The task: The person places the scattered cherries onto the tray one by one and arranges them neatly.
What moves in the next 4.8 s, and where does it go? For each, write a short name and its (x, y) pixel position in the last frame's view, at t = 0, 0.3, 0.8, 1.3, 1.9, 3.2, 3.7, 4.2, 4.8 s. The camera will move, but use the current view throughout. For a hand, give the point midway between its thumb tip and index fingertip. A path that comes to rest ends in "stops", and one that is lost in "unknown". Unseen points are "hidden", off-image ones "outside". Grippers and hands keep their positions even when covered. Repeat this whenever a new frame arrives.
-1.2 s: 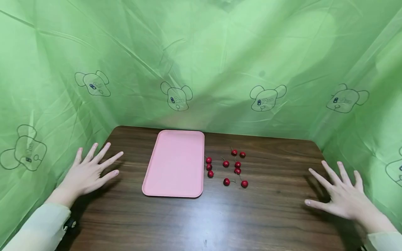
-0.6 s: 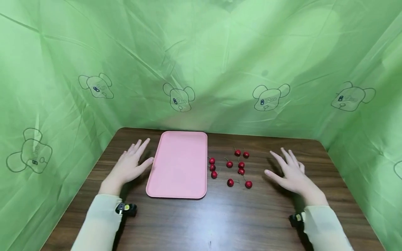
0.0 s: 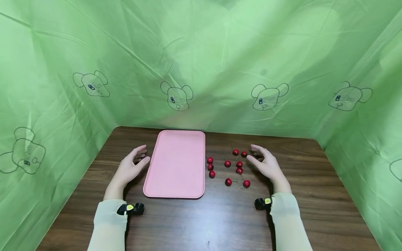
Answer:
red cherry: (244, 154) (244, 154) (244, 154) (244, 153) (244, 153) (247, 150) (225, 145) (187, 142) (165, 149)
left hand: (145, 152) (148, 156) (150, 160) stops
right hand: (250, 151) (245, 152) (245, 152) (244, 154) (244, 154) (245, 151) (222, 146) (184, 144) (161, 151)

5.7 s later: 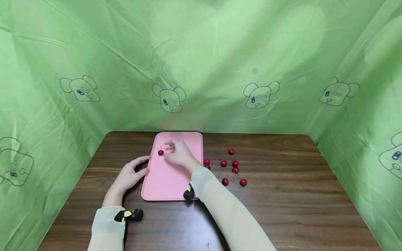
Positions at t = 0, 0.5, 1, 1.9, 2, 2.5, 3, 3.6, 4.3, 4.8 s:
right hand: (162, 150) (175, 142) (206, 141) (235, 147) (234, 147) (232, 150) stops

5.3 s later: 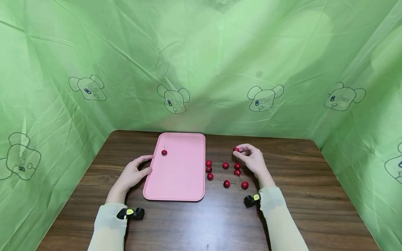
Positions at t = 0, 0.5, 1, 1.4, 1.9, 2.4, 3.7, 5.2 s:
red cherry: (236, 149) (234, 148) (214, 148) (196, 146) (181, 146) (174, 150) stops
right hand: (235, 151) (232, 151) (212, 151) (194, 147) (179, 148) (171, 151) (173, 150) (233, 155)

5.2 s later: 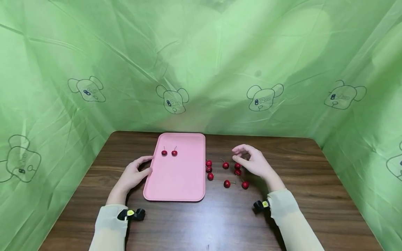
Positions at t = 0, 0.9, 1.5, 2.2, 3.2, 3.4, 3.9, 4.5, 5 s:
red cherry: (237, 166) (237, 166) (238, 165) (238, 165) (237, 165) (238, 164) (238, 164) (239, 162) (233, 153)
right hand: (233, 155) (239, 163) (238, 165) (238, 166) (239, 166) (238, 166) (238, 166) (239, 163) (231, 155)

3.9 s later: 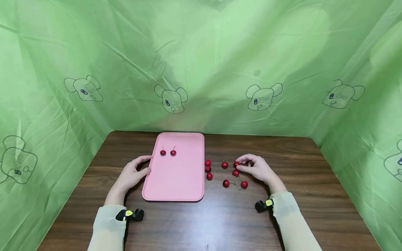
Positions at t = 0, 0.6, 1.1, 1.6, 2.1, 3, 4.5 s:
red cherry: (237, 164) (238, 161) (232, 153) (205, 146) (187, 149) (183, 152) (183, 152)
right hand: (237, 165) (238, 163) (230, 155) (203, 147) (184, 151) (181, 153) (188, 148)

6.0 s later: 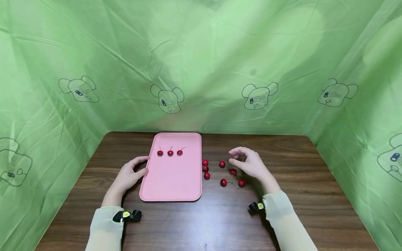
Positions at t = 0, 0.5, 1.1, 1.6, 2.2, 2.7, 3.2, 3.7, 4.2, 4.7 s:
red cherry: (222, 165) (222, 165) (221, 164) (222, 164) (222, 164) (222, 164) (223, 161) (222, 157) (210, 150) (196, 146)
right hand: (229, 158) (222, 163) (221, 164) (221, 164) (221, 165) (221, 165) (221, 163) (221, 159) (209, 152) (194, 148)

